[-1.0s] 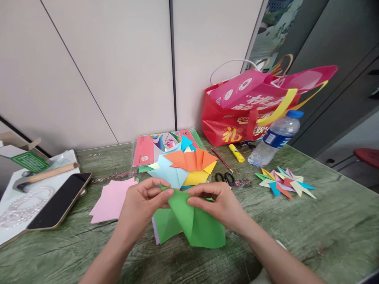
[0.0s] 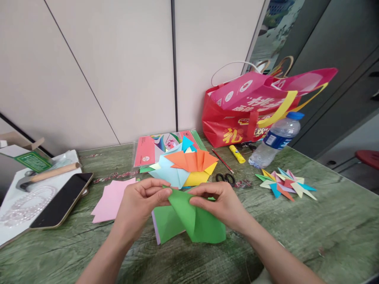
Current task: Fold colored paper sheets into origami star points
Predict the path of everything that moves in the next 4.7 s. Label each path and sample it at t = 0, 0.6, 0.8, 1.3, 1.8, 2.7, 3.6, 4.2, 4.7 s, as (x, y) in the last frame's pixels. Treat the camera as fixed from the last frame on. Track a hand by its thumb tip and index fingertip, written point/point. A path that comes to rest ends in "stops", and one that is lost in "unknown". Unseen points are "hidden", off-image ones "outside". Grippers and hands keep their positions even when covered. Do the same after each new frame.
green paper sheet: (198, 219) (197, 218) (198, 218) (198, 215) (200, 217) (199, 217) (198, 202) (192, 205) (192, 230)
left hand: (174, 188)/(172, 187) (171, 190)/(170, 184) (170, 188)/(170, 189) (184, 193)/(183, 193) (184, 192)/(179, 205) (186, 194)/(177, 207) (192, 196)/(184, 214) (188, 194)/(185, 211) (194, 205)/(192, 221)
right hand: (189, 202)/(185, 199) (190, 201)/(186, 197) (189, 202)/(186, 198) (191, 200)/(190, 191) (191, 200)/(188, 191) (191, 196)/(191, 197) (199, 181)/(200, 185) (194, 185)/(196, 188) (199, 179)/(199, 186)

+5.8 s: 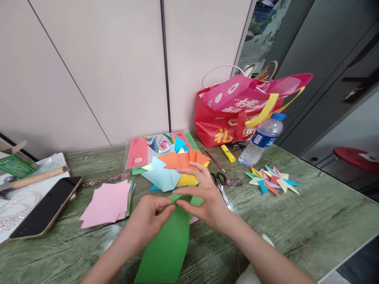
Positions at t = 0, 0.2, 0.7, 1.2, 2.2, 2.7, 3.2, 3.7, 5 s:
green paper sheet: (167, 245) (166, 246) (157, 242) (152, 194) (155, 183) (163, 180) (168, 221) (175, 218) (181, 222)
left hand: (179, 206)/(170, 225) (178, 210)/(167, 224) (172, 209)/(157, 222) (143, 174)/(144, 176) (144, 173)/(146, 165) (133, 187)/(153, 172) (166, 211)/(174, 204) (178, 201)/(176, 211) (186, 206)/(178, 216)
right hand: (181, 199)/(175, 193) (179, 203)/(177, 206) (188, 194)/(186, 198) (187, 188)/(184, 184) (179, 204)/(179, 196) (196, 174)/(197, 172) (183, 193)/(182, 175) (180, 201)/(181, 170) (178, 197)/(182, 189)

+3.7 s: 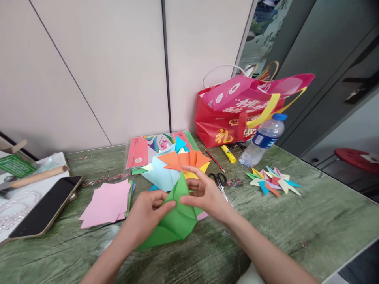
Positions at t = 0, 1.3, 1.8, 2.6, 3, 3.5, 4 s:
green paper sheet: (175, 219) (181, 223) (181, 223) (180, 229) stops
left hand: (179, 202)/(176, 212) (187, 207)/(179, 217) (187, 208)/(179, 220) (185, 209)/(169, 223) stops
right hand: (180, 201)/(181, 170) (179, 198)/(182, 190) (178, 199)/(183, 190) (187, 184)/(186, 183) (189, 182)/(188, 180) stops

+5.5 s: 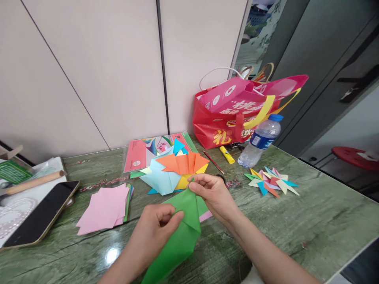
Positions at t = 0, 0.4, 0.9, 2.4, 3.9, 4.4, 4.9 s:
green paper sheet: (179, 235) (179, 236) (179, 236) (181, 238) (168, 222) (169, 215) (183, 225)
left hand: (182, 212)/(167, 228) (182, 212)/(167, 228) (183, 212)/(167, 228) (185, 212)/(167, 228) (169, 196)/(158, 215) (167, 195)/(154, 213) (183, 205)/(184, 203)
right hand: (189, 185)/(190, 181) (191, 184)/(190, 180) (191, 184)/(191, 179) (190, 179)/(190, 183) (179, 202)/(179, 198) (180, 196)/(184, 191) (179, 194)/(181, 194)

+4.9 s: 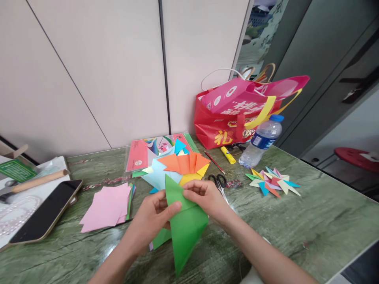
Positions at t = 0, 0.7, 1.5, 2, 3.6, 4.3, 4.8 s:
green paper sheet: (185, 222) (173, 226) (174, 230) (177, 212) (179, 163) stops
green paper sheet: (162, 237) (162, 237) (162, 237) (162, 237) (174, 218) (171, 220) (177, 215)
left hand: (185, 203)/(185, 202) (174, 195)/(169, 203) (169, 193)/(165, 198) (133, 175)/(132, 178) (155, 230)/(159, 232) (148, 248)/(155, 239) (159, 210)/(163, 213)
right hand: (181, 193)/(182, 192) (182, 205)/(183, 208) (174, 205)/(183, 214) (184, 188)/(186, 195) (185, 237)/(174, 209) (185, 234)/(175, 212) (173, 219)/(172, 221)

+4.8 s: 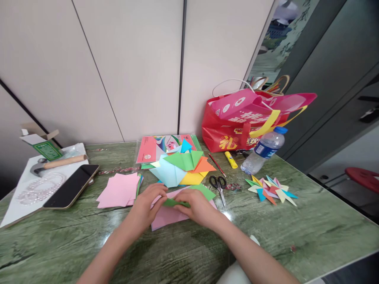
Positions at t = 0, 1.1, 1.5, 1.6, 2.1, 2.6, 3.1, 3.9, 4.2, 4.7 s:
green paper sheet: (181, 201) (183, 212) (186, 212) (185, 211) (184, 210) (184, 210) (185, 209) stops
left hand: (165, 197)/(168, 200) (173, 199)/(172, 190) (172, 197)/(173, 189) (172, 196)/(172, 189) (172, 196)/(169, 189) (172, 196)/(168, 189) (169, 192)/(169, 188) (164, 189)/(166, 187) stops
right hand: (175, 207)/(174, 209) (172, 205)/(180, 197) (175, 204)/(178, 195) (175, 204)/(176, 196) (176, 202)/(174, 197) (176, 202)/(173, 197) (177, 201)/(174, 197) (180, 201)/(176, 195) stops

